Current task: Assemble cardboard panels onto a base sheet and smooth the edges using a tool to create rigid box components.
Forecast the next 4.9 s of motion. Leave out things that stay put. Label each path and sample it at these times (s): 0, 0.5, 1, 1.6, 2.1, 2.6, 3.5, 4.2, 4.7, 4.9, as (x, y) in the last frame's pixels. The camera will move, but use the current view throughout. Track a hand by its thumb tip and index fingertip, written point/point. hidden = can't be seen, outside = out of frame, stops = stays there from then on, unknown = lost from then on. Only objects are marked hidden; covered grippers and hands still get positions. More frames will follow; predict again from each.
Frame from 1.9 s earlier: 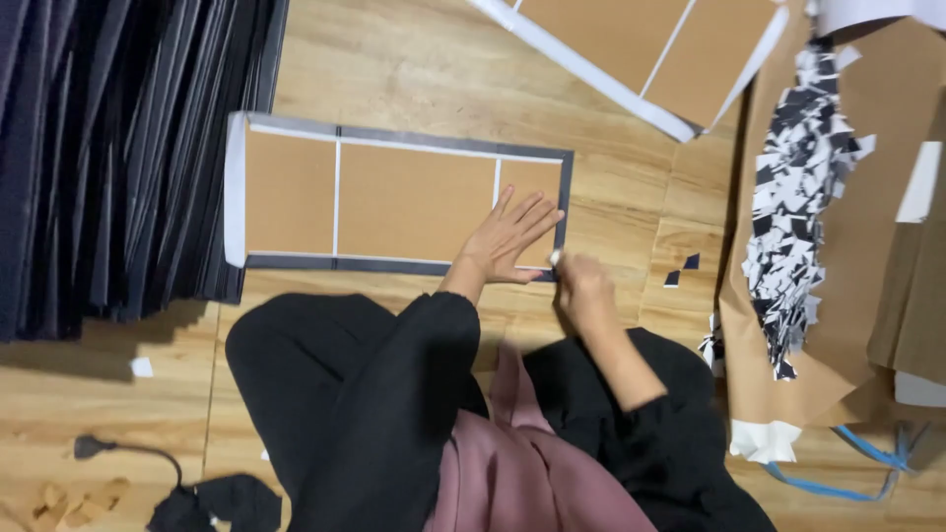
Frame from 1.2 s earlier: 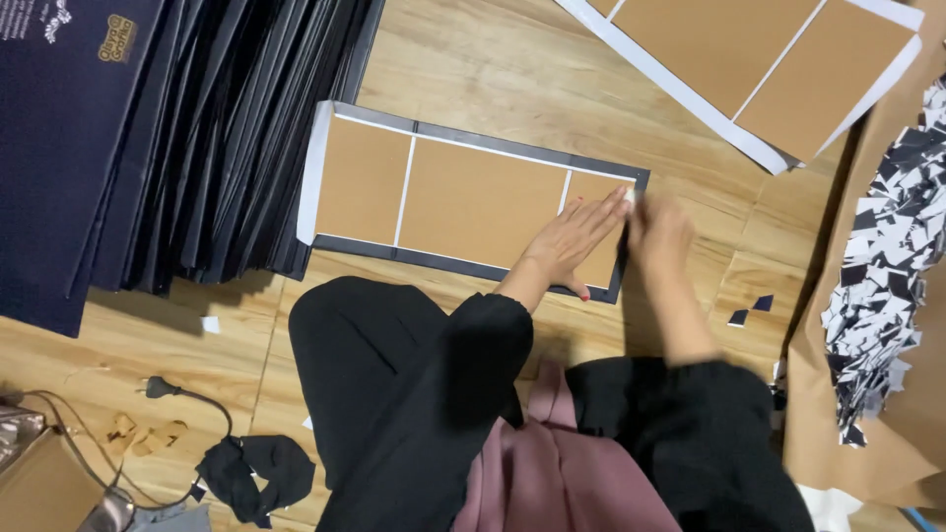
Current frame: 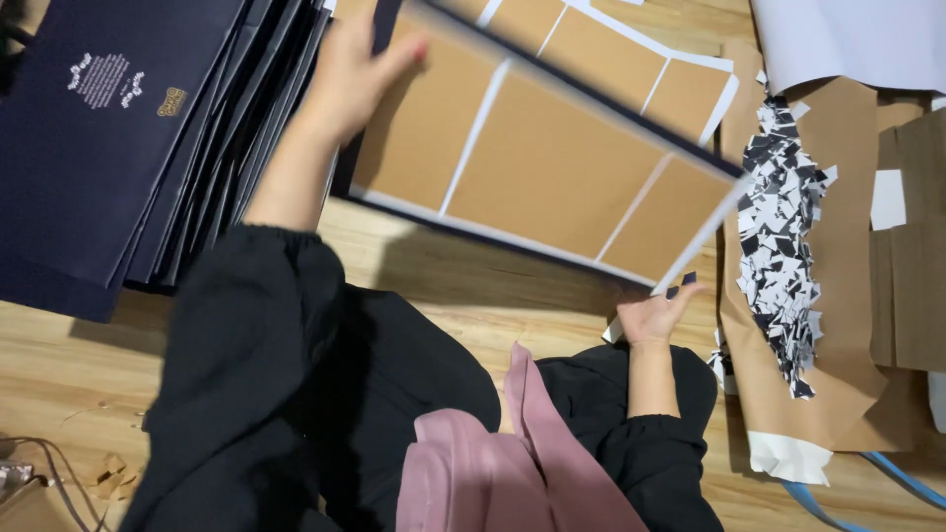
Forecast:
navy box cover with brown cardboard panels: (530, 167) (465, 216) (455, 236) (451, 231) (447, 230) (446, 232) (446, 223) (438, 290) (334, 188) (95, 78)
small white smoothing tool: (612, 332) (612, 332) (612, 332) (636, 301) (575, 177) (571, 276) (570, 339) (577, 339) stops
right hand: (711, 286)/(658, 244) (581, 248)/(618, 249) (562, 271)/(596, 251) (621, 301)/(653, 294) (582, 192)/(584, 184) (580, 284)/(580, 285) (579, 322)/(578, 317) (536, 388)/(495, 373) (384, 417)/(339, 403) (167, 343)/(101, 337)

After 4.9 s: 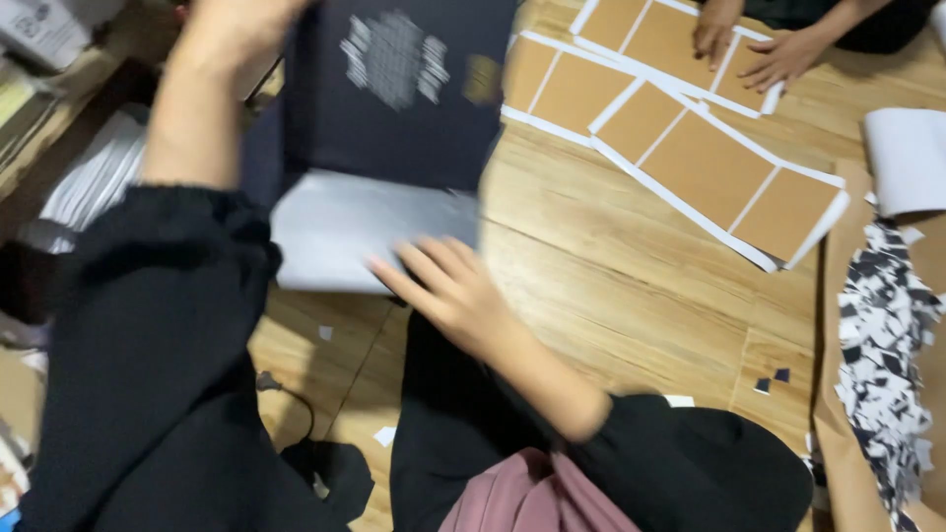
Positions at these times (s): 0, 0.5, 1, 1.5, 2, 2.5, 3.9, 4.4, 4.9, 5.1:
navy box cover with brown cardboard panels: (392, 103) (327, 125) (356, 124) (365, 99) (372, 136) stops
white-edged cover sheet with brown cardboard panels: (712, 170) (712, 170) (712, 170) (728, 155) (677, 190) (643, 254) (612, 224) (602, 227) (597, 233) (591, 227)
small white smoothing tool: (678, 400) (678, 400) (678, 400) (678, 400) (678, 400) (678, 400) (678, 400) (678, 400) (678, 400) (658, 405)
left hand: (382, 56)/outside (373, 223)/(373, 158) (372, 205)/(379, 170) (411, 163)/(386, 120) (406, 164)/(379, 124) (494, 214)/(497, 169) (649, 264)/(658, 266) (618, 283)/(644, 275) (627, 312)/(649, 287) (626, 307)/(646, 283)
right hand: (415, 285)/(377, 269) (475, 372)/(460, 337) (573, 337)/(571, 322) (745, 225)/(761, 225) (639, 287)/(667, 273) (665, 327)/(714, 320) (650, 317)/(676, 298) (642, 319)/(649, 292) (658, 387)/(656, 366) (671, 406)/(670, 395)

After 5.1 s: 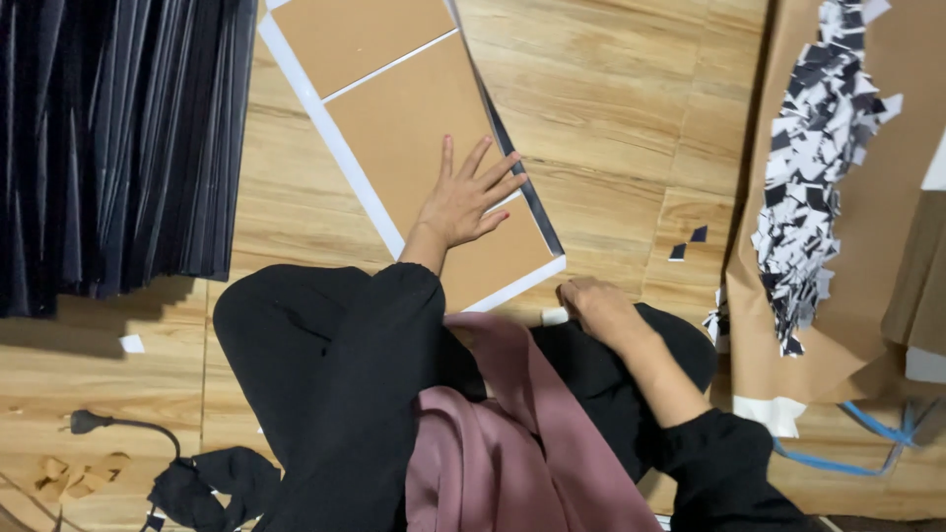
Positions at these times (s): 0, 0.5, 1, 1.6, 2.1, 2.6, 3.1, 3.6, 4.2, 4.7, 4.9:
white-edged cover sheet with brown cardboard panels: (417, 140) (407, 128) (408, 148) (403, 145) (400, 144) (401, 145) (420, 177) (413, 171) (404, 164) stops
small white smoothing tool: (557, 315) (520, 175) (522, 179) (499, 131) (498, 167) (466, 91) (459, 134) (455, 141) stops
left hand: (506, 213)/(528, 176) (498, 211)/(515, 161) (503, 225)/(510, 166) (480, 200)/(481, 112) (479, 193)/(479, 101) (456, 166)/(444, 57) (466, 168)/(426, 133) unknown
right hand: (571, 312)/(569, 300) (540, 193)/(527, 179) (536, 199)/(535, 186) (512, 148)/(511, 137) (508, 170)/(506, 174) (475, 104)/(474, 100) (467, 143)/(461, 130) (455, 154)/(456, 133) stops

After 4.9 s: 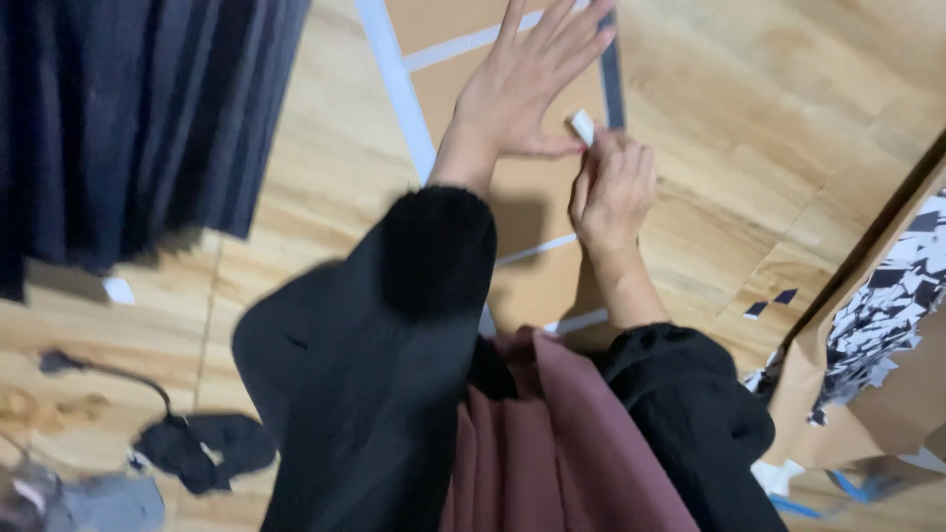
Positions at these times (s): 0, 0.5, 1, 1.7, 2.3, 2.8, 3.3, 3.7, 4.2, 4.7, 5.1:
white-edged cover sheet with brown cardboard panels: (510, 148) (510, 116) (518, 112) (515, 111) (527, 116) (527, 127) (504, 134) (655, 238) (567, 186) (526, 122) (546, 109)
small white smoothing tool: (582, 129) (583, 125) outside outside outside (630, 259) (754, 325) (728, 312) stops
left hand: (577, 140)/(611, 20) (570, 122)/outside (582, 107)/outside (586, 98)/outside (592, 98)/outside (584, 137)/outside (609, 198)/(612, 197) (716, 246)/(720, 227) (524, 133)/(430, 39) (561, 209)/(659, 159) (596, 176)/(687, 128)
right hand: (593, 153)/(599, 120) (592, 153)/(598, 122) (632, 29)/(643, 15) outside outside (653, 267)/(654, 267) (739, 331)/(761, 333) (724, 309)/(771, 309) (642, 286)/(662, 268) (617, 263)/(663, 222) (633, 275)/(666, 252)

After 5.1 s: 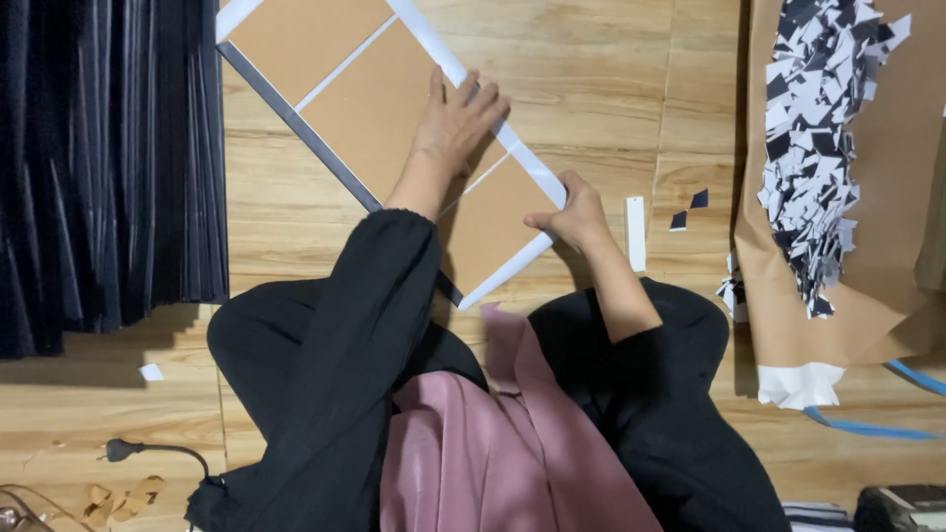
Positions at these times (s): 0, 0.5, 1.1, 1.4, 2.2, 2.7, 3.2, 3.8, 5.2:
white-edged cover sheet with brown cardboard panels: (396, 126) (401, 120) (395, 125) (399, 131) (386, 129) (376, 127) (381, 122) (379, 132) (381, 130)
small white smoothing tool: (636, 232) (636, 232) (636, 232) (636, 232) (518, 189) (494, 162) (459, 93) (522, 180) (440, 49)
left hand: (469, 161)/(509, 97) (497, 136)/(518, 120) (494, 142)/(505, 141) (493, 207)/(512, 152) (488, 207)/(487, 140) (486, 203)/(479, 127) (450, 174)/(441, 74) (461, 167)/(437, 67) (421, 90)/(398, 12)
right hand: (527, 222)/(549, 195) (538, 222)/(561, 200) (544, 230)/(539, 194) (588, 222)/(602, 203) (528, 196)/(532, 206) (509, 172)/(515, 177) (475, 110)/(477, 102) (530, 181)/(532, 172) (444, 68)/(447, 60)

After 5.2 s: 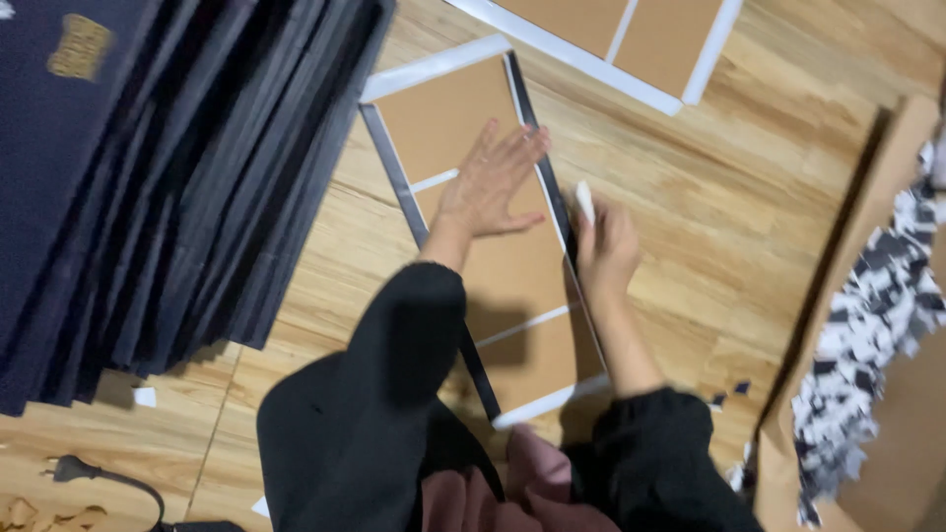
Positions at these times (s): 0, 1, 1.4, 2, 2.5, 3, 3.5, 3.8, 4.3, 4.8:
white-edged cover sheet with brown cardboard panels: (488, 239) (483, 230) (492, 239) (533, 254) (507, 282) (492, 282) (486, 292) (478, 277) (465, 280) (466, 275)
small white smoothing tool: (585, 202) (502, 58) (586, 322) (736, 443) (722, 425) (722, 425) (678, 317) (654, 257) (611, 387) (647, 252)
left hand: (541, 218)/(550, 144) (534, 214)/(520, 141) (550, 248)/(567, 156) (578, 338)/(616, 294) (602, 289)/(628, 229) (625, 322)/(644, 316) (604, 373)/(644, 339) (604, 363)/(630, 331) (598, 361)/(619, 330) (594, 359)/(621, 322)
right hand: (579, 217)/(585, 211) (516, 87)/(522, 75) (598, 320)/(602, 317) (724, 413)/(749, 393) (626, 364)/(642, 352) (642, 379)/(661, 360) (667, 318)/(679, 309) (645, 272)/(651, 268) (609, 395)/(614, 396) (639, 269)/(647, 266)

